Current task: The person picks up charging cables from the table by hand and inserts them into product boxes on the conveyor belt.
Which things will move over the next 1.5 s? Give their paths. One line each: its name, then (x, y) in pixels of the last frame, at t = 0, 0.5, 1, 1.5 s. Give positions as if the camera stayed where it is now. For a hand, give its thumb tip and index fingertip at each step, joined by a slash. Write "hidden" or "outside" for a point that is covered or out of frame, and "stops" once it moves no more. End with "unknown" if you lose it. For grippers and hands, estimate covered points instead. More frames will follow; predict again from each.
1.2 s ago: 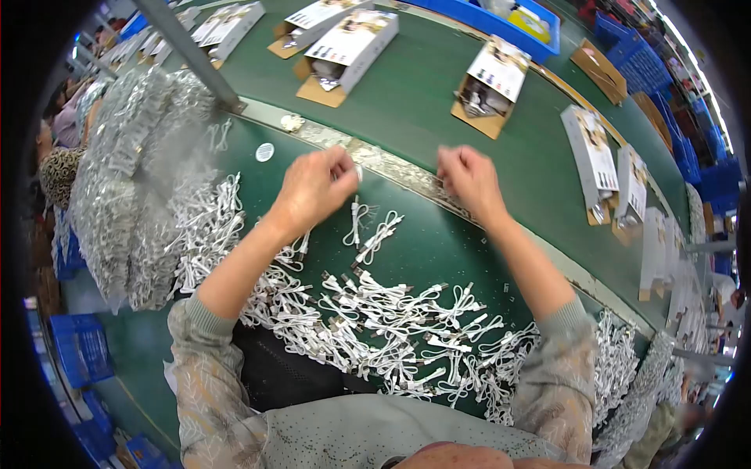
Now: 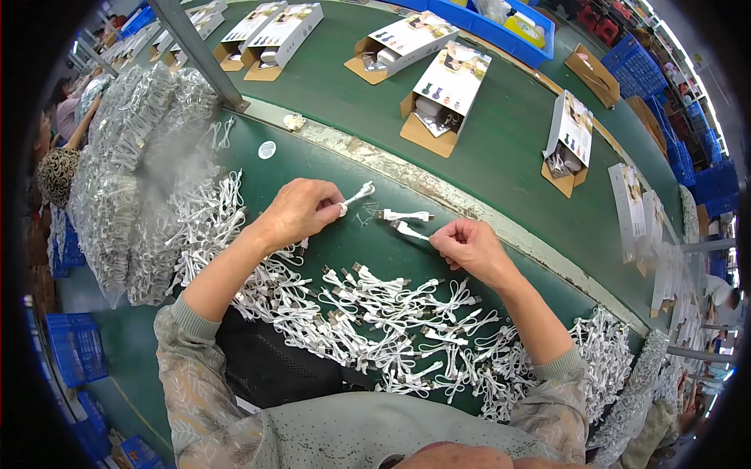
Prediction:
bundled white charging cable: (357, 196) (408, 78) hidden hidden
bundled white charging cable: (413, 232) (416, 225) (428, 207) (365, 100)
left hand: (338, 209)/(336, 205) (399, 88)/(395, 87) (355, 145)/(354, 127) (337, 161)/(332, 151)
right hand: (433, 240)/(440, 248) (436, 232)/(437, 235) (441, 217)/(439, 223) (368, 108)/(366, 111)

